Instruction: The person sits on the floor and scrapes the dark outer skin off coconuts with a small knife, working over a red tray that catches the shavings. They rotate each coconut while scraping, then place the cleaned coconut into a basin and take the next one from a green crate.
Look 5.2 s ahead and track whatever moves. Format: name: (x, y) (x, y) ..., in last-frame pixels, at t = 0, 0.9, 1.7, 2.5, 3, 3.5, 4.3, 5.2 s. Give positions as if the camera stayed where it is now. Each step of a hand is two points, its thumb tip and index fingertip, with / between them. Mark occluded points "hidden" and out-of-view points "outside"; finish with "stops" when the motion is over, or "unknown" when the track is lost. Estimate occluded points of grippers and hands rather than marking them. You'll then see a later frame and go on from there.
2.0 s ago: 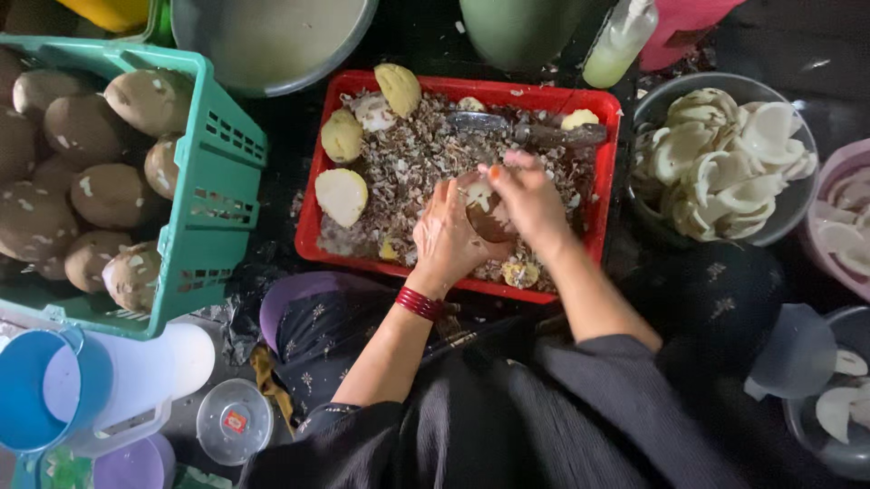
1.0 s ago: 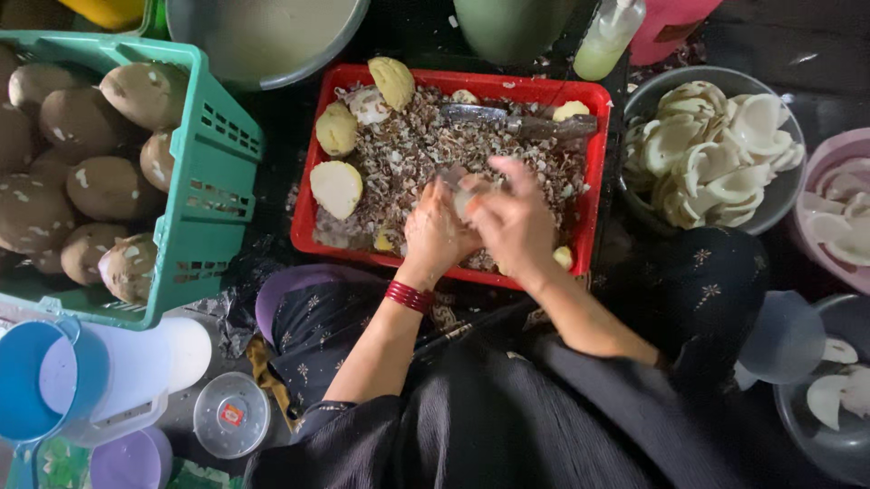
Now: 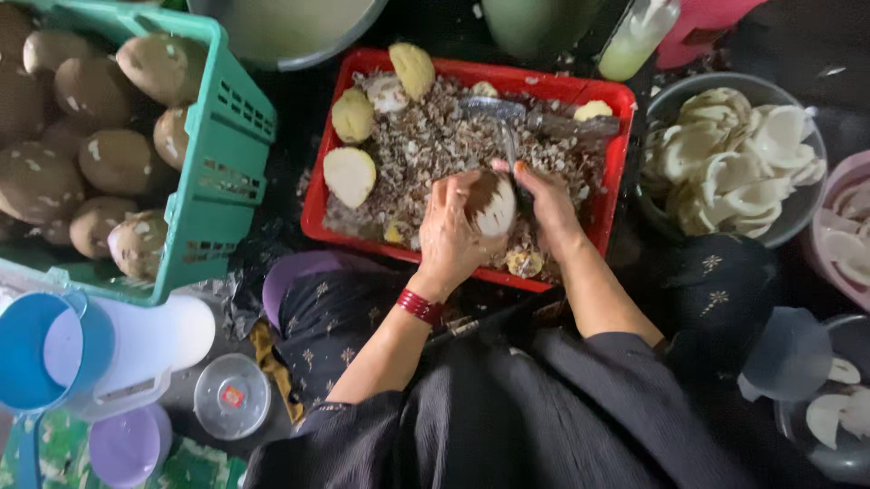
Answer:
small dark scraping knife: (513, 153) (505, 171) (473, 181) (508, 179) (510, 170) (508, 174) hidden (491, 180)
right hand: (524, 171)/(504, 172) (506, 182)/(503, 184) (498, 201)/(502, 190) (508, 195)/(508, 189) (515, 174)/(513, 177) (519, 178)/(508, 173) (503, 184)/(489, 189) (500, 191)/(493, 187)

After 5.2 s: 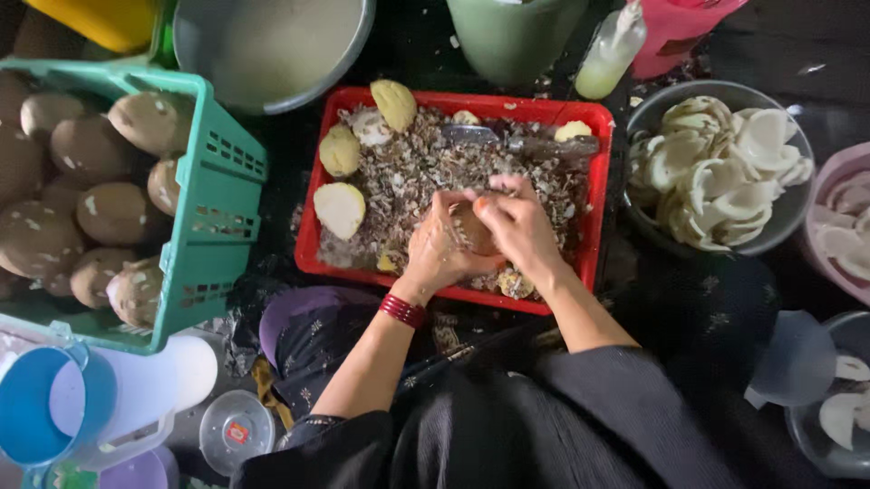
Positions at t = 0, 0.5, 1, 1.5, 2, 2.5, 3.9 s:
small dark scraping knife: (478, 196) (486, 175) (443, 208) (490, 178) (489, 176) hidden hidden
left hand: (500, 262)/(457, 196) (502, 259)/(449, 196) (495, 246)/(471, 188) (498, 266)/(478, 199) (491, 271)/(477, 198) (499, 254)/(460, 184) (493, 267)/(468, 205)
right hand: (487, 206)/(481, 203) (502, 198)/(491, 194) (483, 229)/(485, 219) (492, 186)/(478, 186) (497, 193)/(488, 201) (482, 224)/(483, 220) (472, 216)/(476, 210)

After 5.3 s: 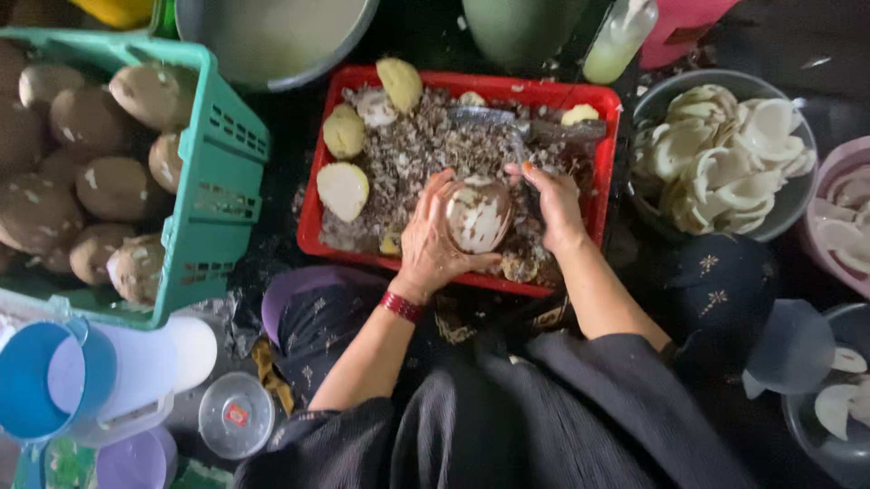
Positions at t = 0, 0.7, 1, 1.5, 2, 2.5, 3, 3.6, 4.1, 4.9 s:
small dark scraping knife: (522, 159) (465, 190) (488, 182) (461, 184) (499, 170) (521, 150) (449, 188) (495, 178) (451, 182) (494, 167)
left hand: (492, 253)/(456, 176) (502, 226)/(461, 174) (505, 243)/(465, 178) (503, 234)/(464, 177) (502, 245)/(467, 180) (501, 246)/(463, 182) (498, 222)/(470, 169) (498, 253)/(474, 181) (500, 244)/(468, 174) (494, 233)/(477, 171)
right hand: (522, 166)/(505, 176) (500, 198)/(492, 196) (494, 188)/(495, 201) (487, 190)/(487, 180) (493, 168)/(480, 179) (528, 167)/(507, 169) (482, 189)/(484, 181) (493, 179)/(485, 180) (480, 190)/(481, 177) (500, 176)/(488, 166)

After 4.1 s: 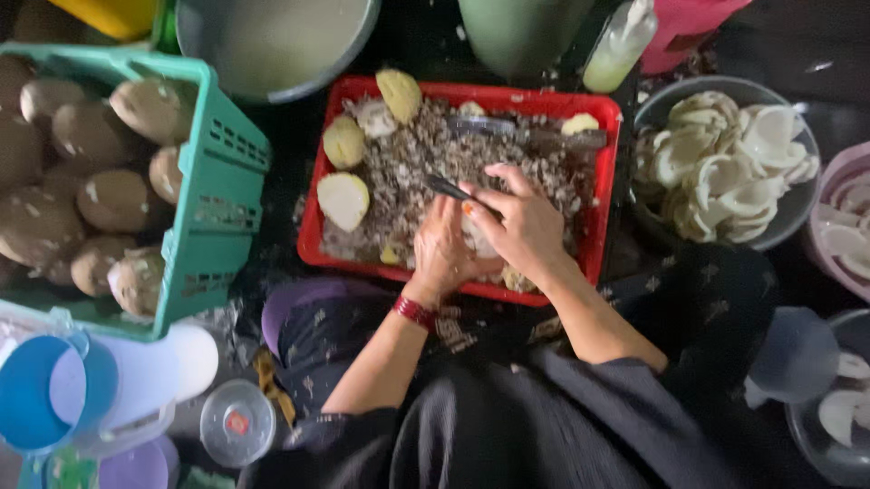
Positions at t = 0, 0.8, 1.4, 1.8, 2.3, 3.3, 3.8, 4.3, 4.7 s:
coconut pared to white flesh: (477, 232) (479, 219) (482, 220) (473, 223) (484, 223) (414, 199) (409, 199) (375, 192) (171, 264)
small dark scraping knife: (453, 190) (496, 173) (493, 167) (521, 164) (521, 178) (447, 217) stops
large broad-bladed knife: (527, 133) (527, 133) (527, 133) (527, 133) (527, 133) (512, 146) (426, 189) (379, 193) (156, 268)
left hand: (502, 253)/(470, 185) (497, 243)/(479, 181) (505, 251)/(473, 188) (506, 255)/(450, 199) (506, 252)/(468, 186) (363, 198)/(398, 178) (362, 194)/(389, 172) (312, 195)/(358, 166) (89, 290)/(142, 232)
right hand: (482, 200)/(483, 186) (502, 187)/(490, 176) (493, 198)/(482, 198) (517, 182)/(500, 183) (508, 183)/(512, 174) (534, 165)/(547, 143) (453, 255)/(450, 245) (421, 251)/(436, 251) (235, 278)/(228, 235)

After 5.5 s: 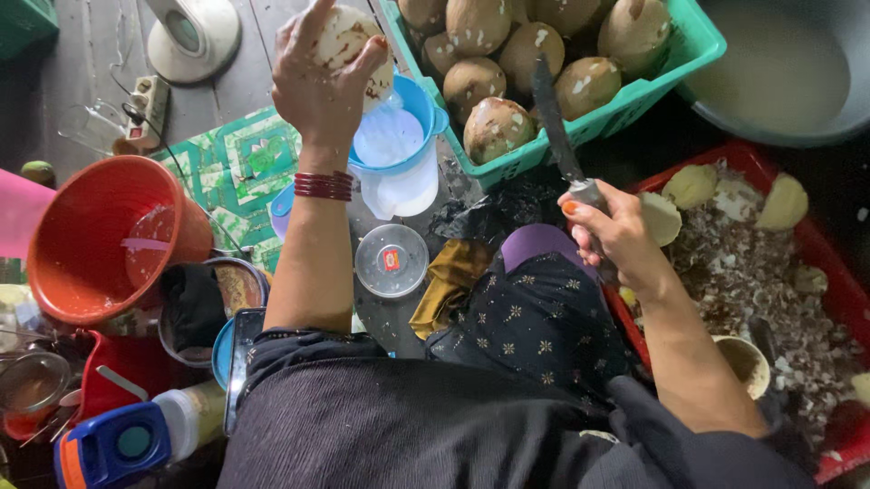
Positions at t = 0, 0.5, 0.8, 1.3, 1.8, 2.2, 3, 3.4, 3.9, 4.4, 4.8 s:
coconut pared to white flesh: (345, 57) (365, 18) (507, 69) (703, 249) (687, 267) (689, 272) (703, 315) (685, 325) (720, 293) (711, 305) (709, 244)
large broad-bladed knife: (561, 143) (572, 165) (669, 174) outside (709, 283) (775, 305) (780, 376) stops
left hand: (378, 43)/outside (403, 40)/outside (446, 71)/(494, 45) (673, 218)/(700, 219) (668, 239)/(692, 241) (660, 239)/(689, 242) (703, 345)/(717, 289) (666, 315)/(696, 288) (697, 274)/(719, 241) (679, 311)/(718, 255) (649, 218)/(684, 175)
right hand: (569, 206)/(564, 204) (580, 225)/(576, 218) (647, 260)/(647, 248) (791, 408)/(778, 389) (684, 336)/(713, 339) (725, 354)/(812, 323) (684, 358)/(726, 300) (726, 379)/(733, 324) (721, 331)/(763, 314) (705, 333)/(761, 290) (752, 292)/(771, 248)

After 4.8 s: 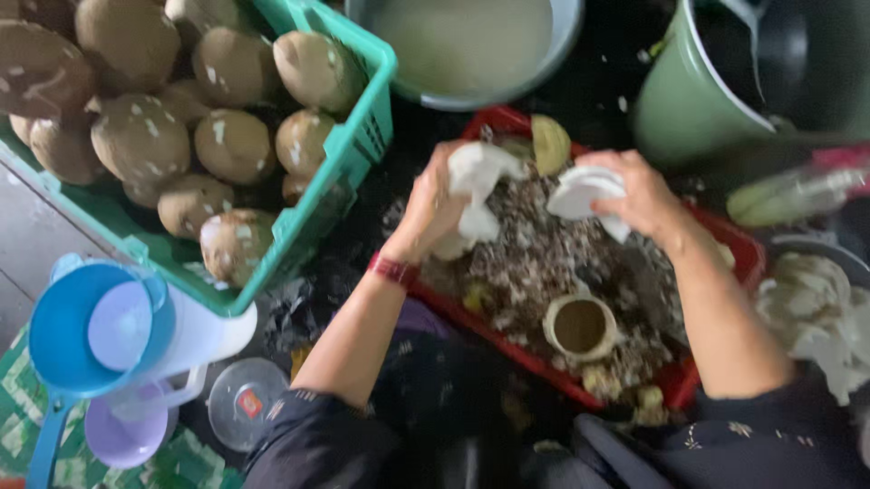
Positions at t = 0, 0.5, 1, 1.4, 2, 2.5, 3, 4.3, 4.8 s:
coconut pared to white flesh: (530, 187) (467, 63) (463, 38) (567, 158) (861, 290) hidden hidden hidden hidden
brown unpeeled coconut: (319, 71) (319, 71) (319, 71) (319, 71) (319, 71) (319, 71) (319, 71) (457, 39) (582, 199)
left hand: (466, 195)/(467, 141) (436, 55)/(436, 62) (423, 45)/(392, 18) (534, 174)/(513, 151) (668, 272)/(681, 234) (480, 208)/(478, 187) (466, 190)/(457, 170) (486, 72)/(423, 7) (583, 246)/(580, 155)
right hand: (593, 205)/(582, 159) (501, 80)/(511, 41) (500, 43)/(514, 16) (585, 154)/(601, 143) (863, 305)/outside (729, 311)/(749, 264) (718, 268)/(723, 239) (680, 249)/(673, 242) (644, 258)/(631, 189)

